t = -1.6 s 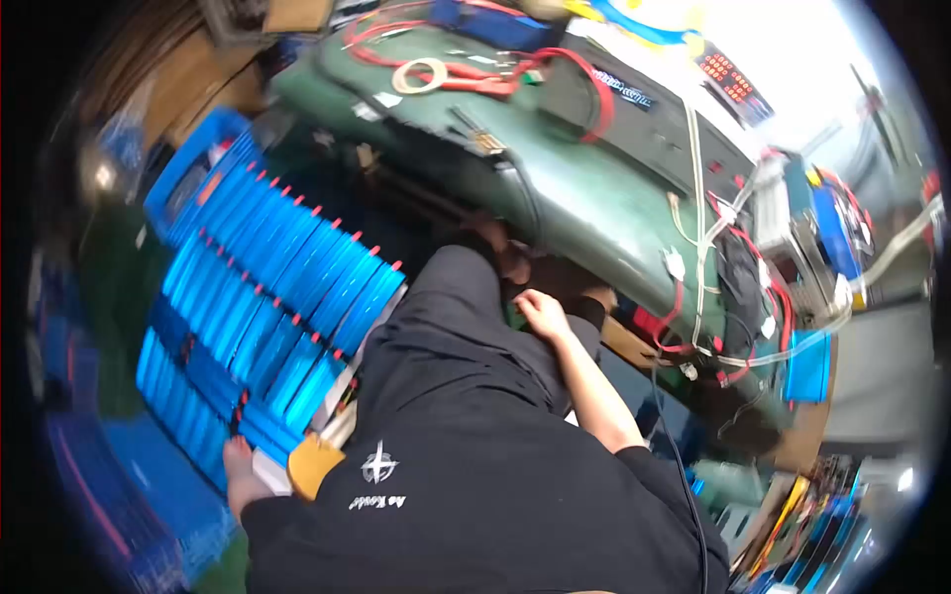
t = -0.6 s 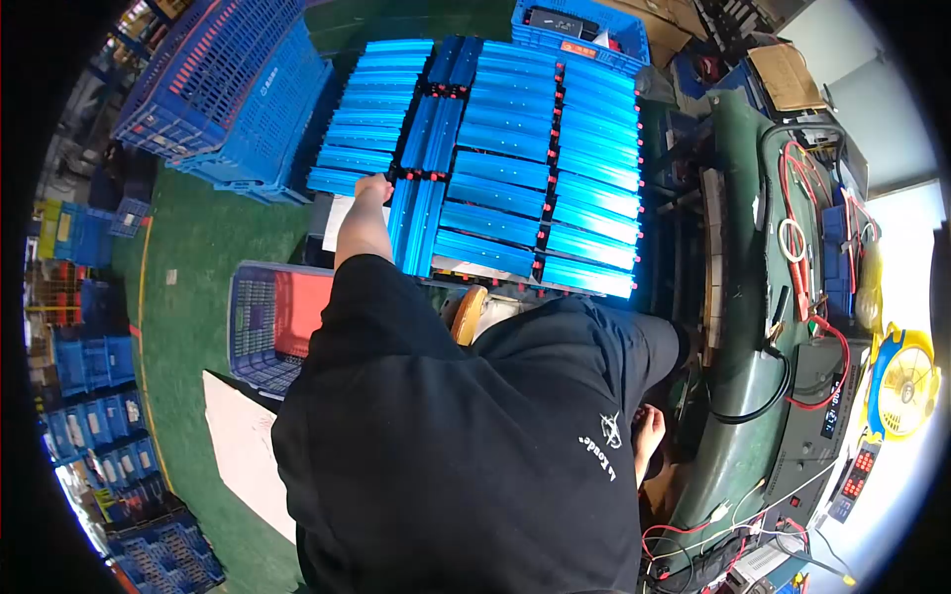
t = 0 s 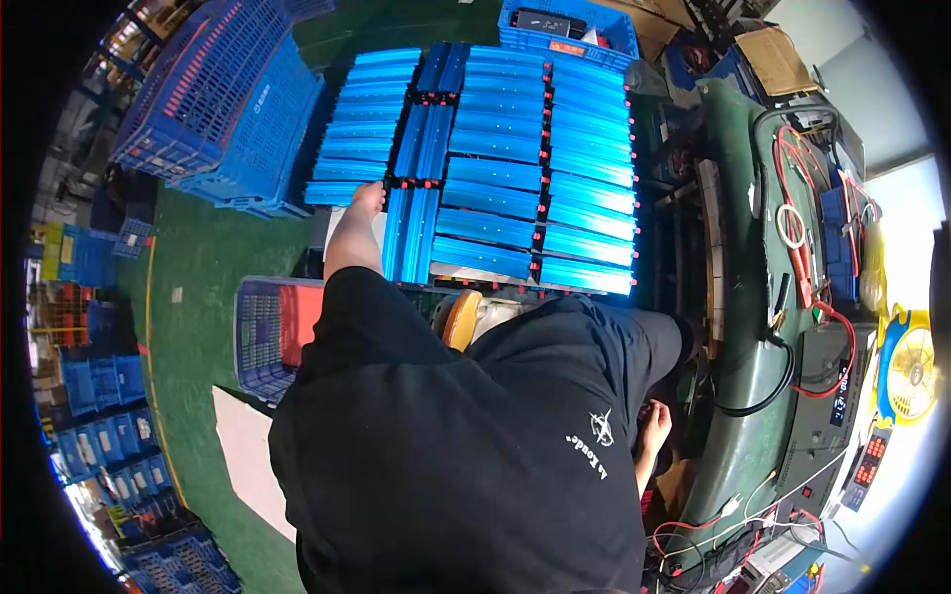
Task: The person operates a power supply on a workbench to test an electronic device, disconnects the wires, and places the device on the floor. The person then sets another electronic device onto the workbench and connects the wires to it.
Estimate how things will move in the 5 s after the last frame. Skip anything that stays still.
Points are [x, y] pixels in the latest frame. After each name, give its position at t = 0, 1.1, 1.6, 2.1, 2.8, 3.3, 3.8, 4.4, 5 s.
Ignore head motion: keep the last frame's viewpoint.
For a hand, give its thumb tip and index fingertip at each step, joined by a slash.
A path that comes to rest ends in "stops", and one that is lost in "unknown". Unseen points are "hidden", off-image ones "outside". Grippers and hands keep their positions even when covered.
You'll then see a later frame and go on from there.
blue metal power inverter: hidden outside [444, 563] [439, 556] [482, 534] [485, 509] [595, 534] [694, 519] [802, 479]
left hand: [381, 181]/[381, 190] [660, 415]/[661, 407] [642, 282]/[641, 270] [666, 294]/[669, 283] [586, 239]/[583, 231] [667, 315]/[660, 304] outside outside [696, 397]/[687, 400]
right hand: [657, 401]/[650, 401] [626, 509]/[629, 507] [427, 545]/[423, 541] [429, 539]/[421, 533] [469, 511]/[458, 505] [480, 507]/[466, 503] [568, 535]/[555, 543] [666, 530]/[650, 549] [783, 505]/[777, 501]

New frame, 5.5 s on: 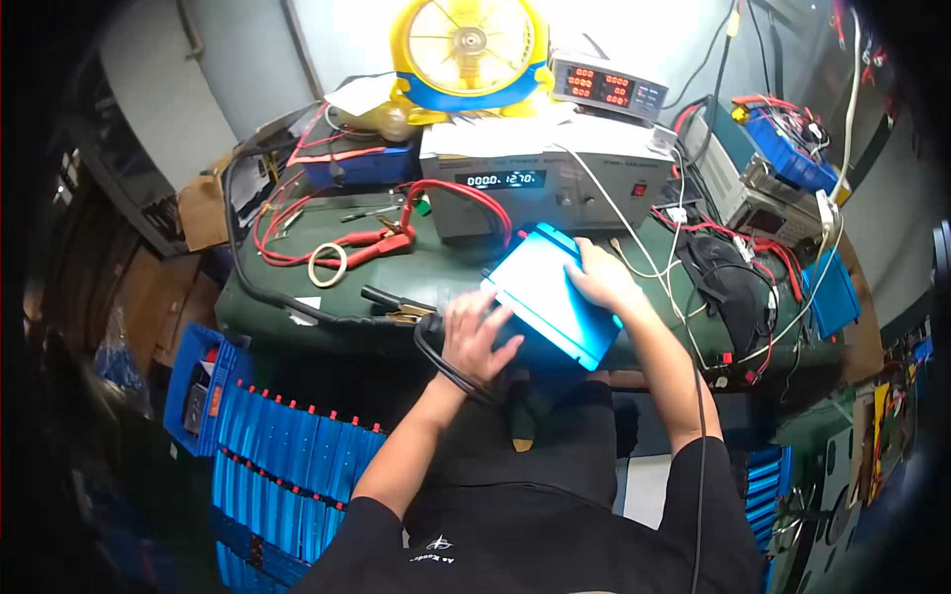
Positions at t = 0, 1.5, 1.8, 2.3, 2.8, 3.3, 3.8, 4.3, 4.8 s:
blue metal power inverter: [553, 297] [570, 295] [571, 293] [571, 290] [569, 281] [571, 291] stops
thick red power cable: [473, 193] [473, 193] [473, 193] [473, 193] [473, 193] [461, 184] [465, 183] [468, 182] [471, 167]
left hand: [515, 334]/[510, 307] [496, 249]/[488, 257] [503, 254]/[501, 258] [501, 256]/[502, 259] [505, 262]/[500, 259] [493, 306]/[487, 309] [497, 308]/[496, 302] [493, 303]/[494, 306] [489, 248]/[489, 244]
right hand: [568, 264]/[580, 248] [642, 300]/[648, 272] [651, 305]/[648, 272] [823, 525]/[804, 544] [670, 365]/[651, 379] [497, 239]/[510, 231] [496, 237]/[506, 236] [496, 237]/[506, 236] [503, 215]/[510, 210]

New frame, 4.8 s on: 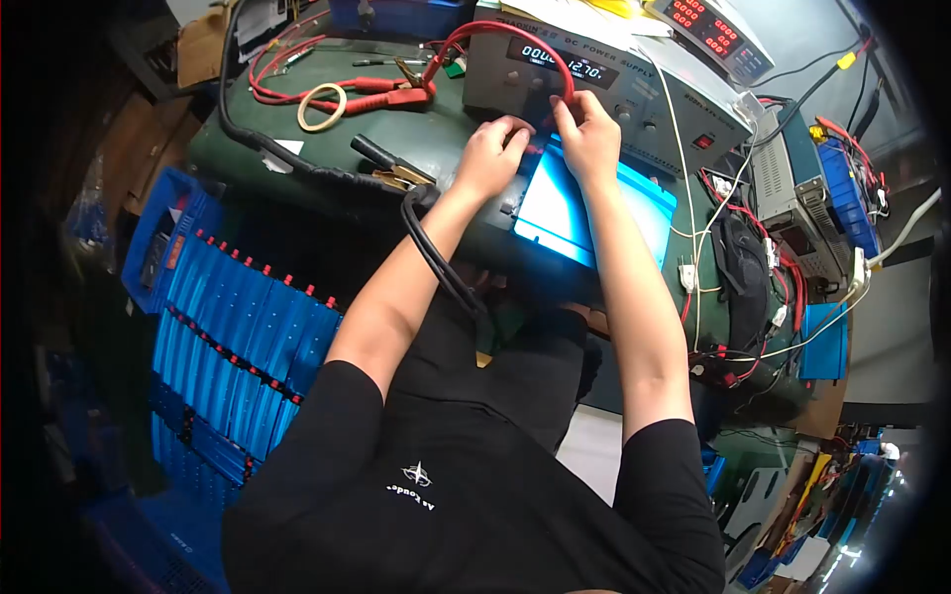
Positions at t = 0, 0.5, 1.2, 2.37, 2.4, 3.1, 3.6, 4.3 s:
thick red power cable: [532, 39] [517, 41] [523, 55] [531, 61] [532, 62] [534, 63] [531, 55] [529, 49]
left hand: [523, 130]/[524, 127] [531, 145]/[531, 144] [525, 148]/[530, 142] [525, 141]/[526, 127] [523, 138]/[524, 125] [533, 151]/[540, 119] [523, 149]/[534, 122] [530, 140]/[528, 122]
right hand: [555, 100]/[563, 98] [541, 115]/[560, 128] [549, 119]/[562, 127] [554, 131]/[557, 126] [553, 131]/[558, 127] [550, 125]/[559, 121] [549, 122]/[563, 127] [544, 122]/[555, 124]

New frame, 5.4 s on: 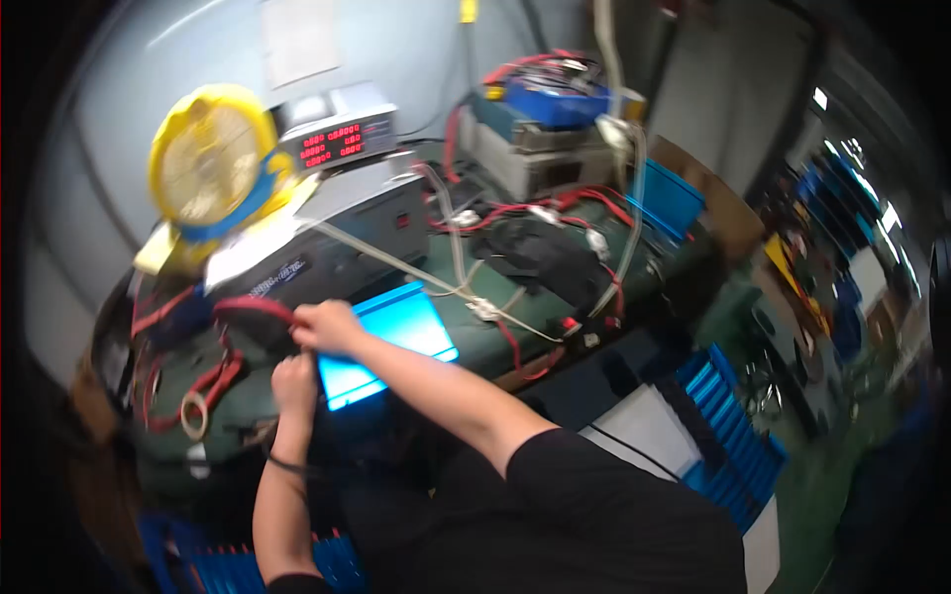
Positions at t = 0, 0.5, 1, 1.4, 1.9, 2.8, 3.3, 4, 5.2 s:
thick black power cable: [290, 466] [290, 466] [290, 466] [290, 466] [305, 461] [302, 423] [296, 423] [286, 410] [283, 402]
left hand: [305, 363]/[307, 362] [301, 357]/[301, 347] [316, 383]/[320, 392] [322, 389]/[324, 394] [315, 400]/[319, 391] [347, 473]/[352, 472] [302, 479]/[270, 470] [282, 463]/[242, 452] [329, 403]/[319, 393]
right hand: [293, 333]/[301, 327] [297, 336]/[306, 328] [300, 338]/[309, 329] [304, 343]/[298, 325] [345, 472]/[338, 447] [318, 370]/[312, 359] [331, 385]/[325, 376] [326, 395]/[332, 386] [326, 396]/[334, 389]

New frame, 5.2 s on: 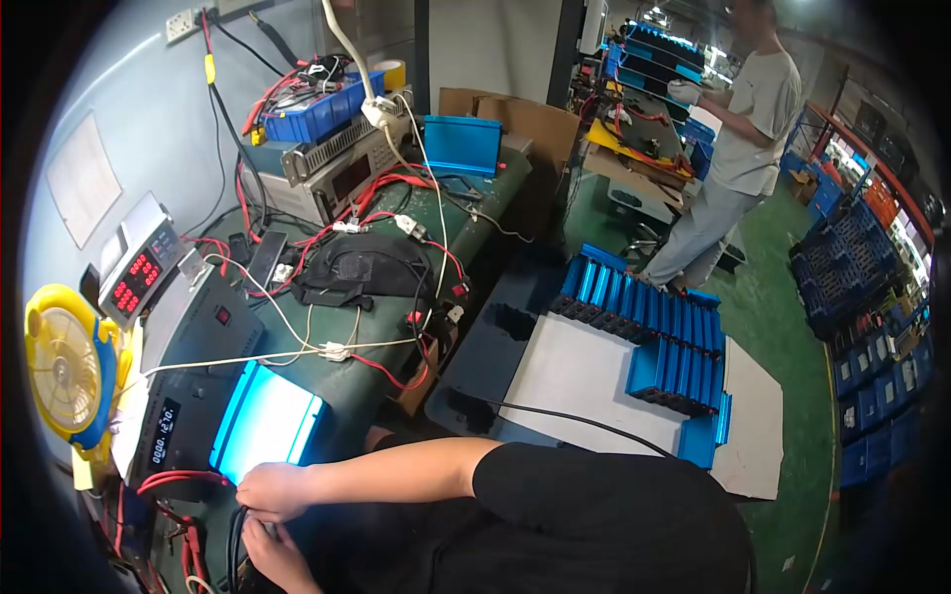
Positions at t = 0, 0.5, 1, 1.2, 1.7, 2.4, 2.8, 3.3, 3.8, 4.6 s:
white plug with red wire: [336, 352] [336, 352] [336, 352] [336, 352] [336, 352] [336, 352] [336, 352] [330, 356] [332, 356] [340, 394]
left hand: [267, 518]/[256, 515] [275, 526]/[263, 518] [270, 523]/[263, 518] [268, 525]/[266, 529] [269, 518]/[267, 515] [272, 517]/[269, 528] [320, 479]/[306, 470] [313, 446]/[296, 409] [291, 372]/[285, 374] [302, 439]/[270, 417]
right hand: [261, 514]/[262, 503] [261, 516]/[261, 504] [260, 516]/[261, 505] [259, 517]/[260, 506] [261, 516]/[264, 506] [262, 517]/[237, 496] [355, 371]/[347, 365] [345, 358]/[342, 345] [348, 357]/[344, 345] [360, 389]/[353, 380]

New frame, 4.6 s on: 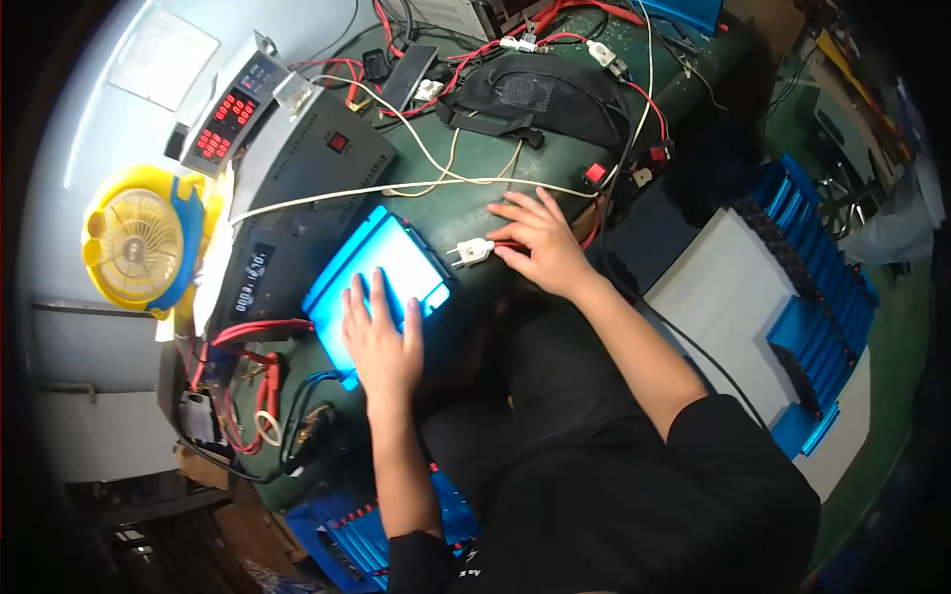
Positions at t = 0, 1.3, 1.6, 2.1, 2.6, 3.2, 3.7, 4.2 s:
white plug with red wire: [474, 251] [489, 284] [489, 284] [489, 284] hidden hidden hidden hidden
white USB cable: [394, 193] [403, 200] [462, 247] [454, 242] [442, 269] [430, 272] [439, 255] [439, 255]
left hand: [411, 304]/[375, 273] [472, 394]/[467, 395] [479, 397]/[477, 387] [406, 294]/[386, 260] [418, 285]/[388, 246] [406, 302]/[383, 262] [533, 351]/[514, 322] [505, 348]/[498, 328]
right hand: [502, 251]/[496, 237] [430, 207]/[422, 198] [476, 226]/[477, 217] [463, 243]/[459, 231] [461, 257]/[457, 249] [445, 267]/[443, 262] [555, 377]/[547, 343] [511, 342]/[518, 318]

